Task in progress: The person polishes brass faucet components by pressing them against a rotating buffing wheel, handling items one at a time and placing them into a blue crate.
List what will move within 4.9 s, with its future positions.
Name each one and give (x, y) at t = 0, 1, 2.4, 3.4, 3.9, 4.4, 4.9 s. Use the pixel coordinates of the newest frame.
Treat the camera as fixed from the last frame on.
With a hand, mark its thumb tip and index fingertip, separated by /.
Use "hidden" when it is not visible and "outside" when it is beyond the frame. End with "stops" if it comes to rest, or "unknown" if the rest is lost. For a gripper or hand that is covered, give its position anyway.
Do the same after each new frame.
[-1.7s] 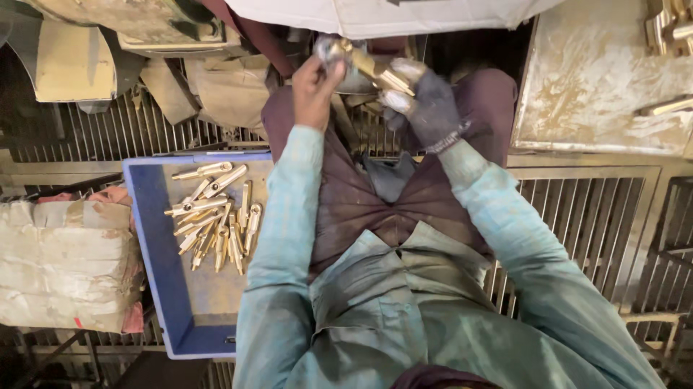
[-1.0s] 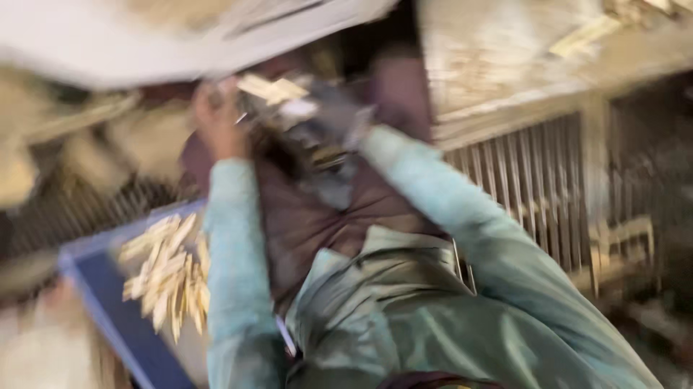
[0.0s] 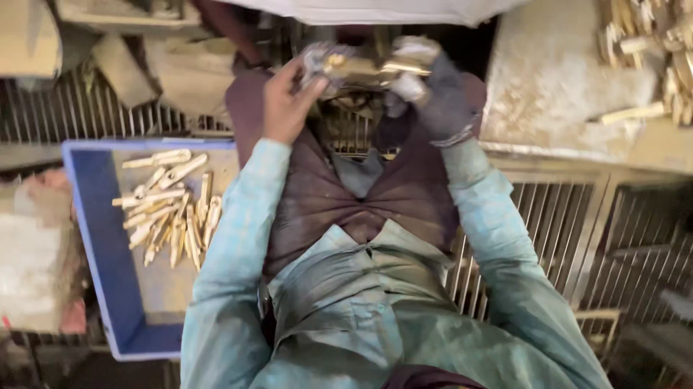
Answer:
brass faucet component: (374, 67) (350, 62) (348, 58) (353, 62) (357, 67) (361, 72) (375, 68)
left hand: (322, 84)/(315, 65) (320, 66)/(326, 65) (320, 60)/(321, 65) (324, 70)/(326, 66) (327, 59)/(327, 56) (322, 82)/(322, 68) (332, 83)/(331, 62)
right hand: (397, 83)/(401, 53) (379, 61)/(383, 66) (376, 63)/(381, 57) (377, 66)/(384, 61) (397, 68)/(398, 51) (380, 87)/(386, 66) (394, 83)/(399, 58)

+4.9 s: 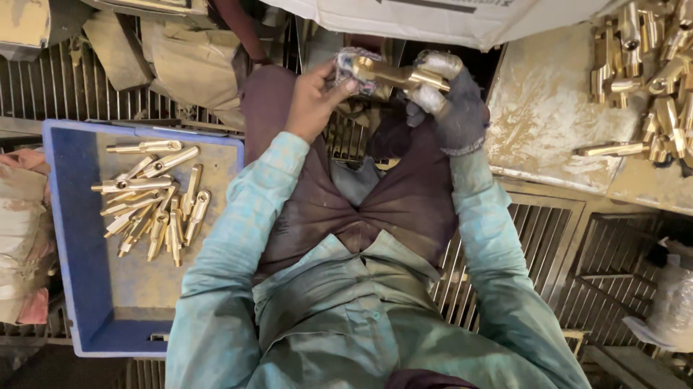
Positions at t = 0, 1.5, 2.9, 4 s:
brass faucet component: (398, 73) (245, 154) hidden (195, 250)
brass faucet component: (612, 150) hidden (608, 136) (372, 118)
small multicolored rag: (355, 68) (187, 181) (359, 116) (375, 97)
left hand: (353, 83)/(354, 63) (207, 180)/(181, 168) (357, 123)/(353, 111) (357, 100)/(362, 89)
right hand: (419, 89)/(425, 66) (346, 157)/(332, 139) (602, 147)/(609, 146) (359, 161)/(362, 135)

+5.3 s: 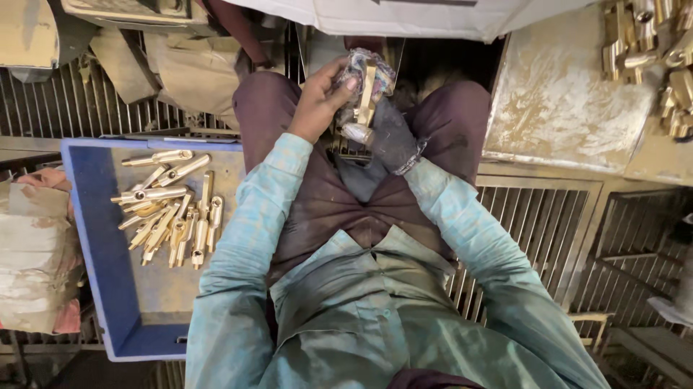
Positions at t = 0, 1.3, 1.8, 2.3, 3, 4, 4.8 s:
brass faucet component: (366, 97) (371, 131) (372, 103) (359, 90) (355, 78) (360, 65) (361, 61)
small multicolored rag: (368, 76) (366, 111) (369, 82) (358, 74) (351, 74) (324, 42) (324, 72)
left hand: (354, 82)/(355, 63) (356, 119)/(357, 100) (359, 97)/(356, 70) (353, 78)/(355, 71) (346, 76)/(353, 72) (329, 41)/(329, 34) (319, 37)/(310, 32)
right hand: (347, 130)/(349, 98) (361, 174)/(361, 134) (359, 146)/(356, 105) (341, 120)/(350, 102) (348, 67)/(340, 85) (363, 82)/(356, 72) (366, 69)/(366, 74)

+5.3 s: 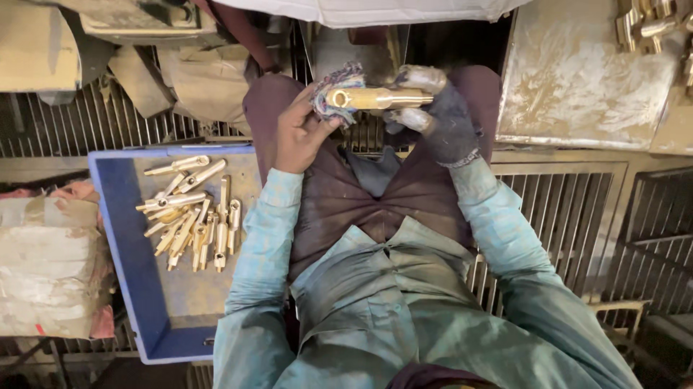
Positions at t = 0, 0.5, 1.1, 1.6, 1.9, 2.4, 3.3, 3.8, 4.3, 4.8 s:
brass faucet component: (379, 98) (378, 59) (376, 65) (391, 59) (379, 61) (388, 63) (381, 59) (377, 65) (388, 56) (390, 57)
small multicolored rag: (338, 92) (333, 44) (336, 50) (347, 67) (351, 68) (358, 71) (347, 69) (346, 71) (342, 63) (344, 64)
left hand: (339, 117)/(331, 84) (344, 40)/(338, 31) (340, 66)/(335, 49) (344, 81)/(338, 63) (351, 64)/(350, 59) (355, 62)/(352, 60) (346, 71)/(345, 60) (344, 61)/(344, 61) (346, 73)/(342, 59) (348, 77)/(344, 57)
right hand: (407, 116)/(408, 80) (388, 66)/(381, 60) (393, 83)/(389, 63) (413, 67)/(416, 54) (417, 65)/(414, 57) (419, 71)/(422, 67) (406, 75)/(405, 70) (414, 68)/(412, 49) (402, 76)/(406, 54) (411, 75)/(414, 55)

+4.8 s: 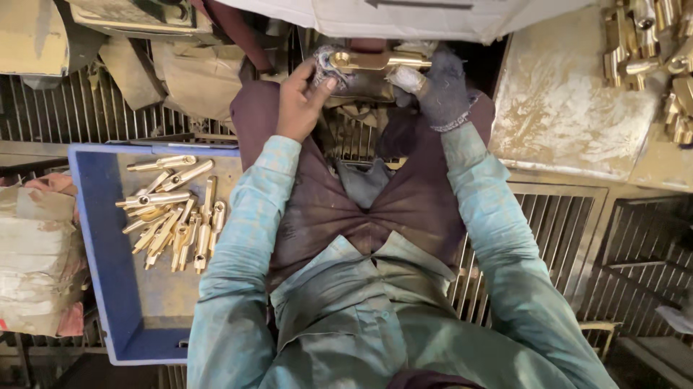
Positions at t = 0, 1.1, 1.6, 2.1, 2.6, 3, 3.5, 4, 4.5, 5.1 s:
brass faucet component: (379, 61) (382, 77) (393, 78) (385, 78) (398, 57) (297, 157) hidden hidden hidden (146, 257)
brass faucet component: hidden hidden hidden hidden hidden hidden hidden hidden (575, 44) (521, 140)
small multicolored rag: (331, 67) (347, 81) (348, 74) (355, 81) (369, 76) (228, 173) (214, 218) (233, 171) (228, 168) (315, 158)
left hand: (336, 81)/(331, 59) (346, 74)/(345, 73) (343, 90)/(342, 67) (352, 76)/(354, 71) (365, 72)/(360, 60) (268, 188)/(258, 173) (224, 218)/(210, 216) (246, 177)/(229, 172) (239, 174)/(225, 167) (302, 172)/(302, 149)
right hand: (402, 79)/(404, 60) (400, 74)/(400, 73) (406, 89)/(413, 61) (413, 95)/(409, 70) (415, 86)/(411, 76) (352, 190)/(337, 162) (566, 99)/(578, 80) (591, 61)/(605, 44) (565, 79)/(585, 67) (494, 178)/(492, 149)

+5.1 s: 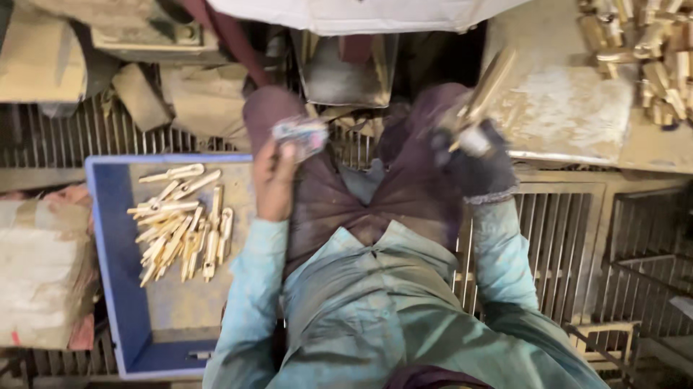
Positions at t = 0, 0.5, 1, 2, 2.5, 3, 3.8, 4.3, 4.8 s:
brass faucet component: (483, 95) (356, 90) (351, 89) (354, 92) (346, 88) (341, 71) (355, 99) (344, 79) (342, 79)
small multicolored rag: (301, 137) (349, 74) (346, 76) (348, 71) (342, 76) (336, 75) (332, 86) (330, 66) (329, 68)
left hand: (289, 150)/(289, 130) (336, 83)/(338, 69) (342, 75)/(343, 72) (338, 84)/(338, 64) (340, 73)/(345, 72) (332, 70)/(339, 76) (337, 99)/(329, 77) (337, 71)/(336, 65) (337, 66)/(339, 69)
right hand: (462, 133)/(459, 108) (341, 131)/(348, 107) (338, 121)/(342, 106) (339, 129)/(339, 96) (335, 115)/(333, 107) (333, 48)/(321, 60) (343, 138)/(353, 95) (332, 108)/(329, 94) (335, 87)/(326, 87)

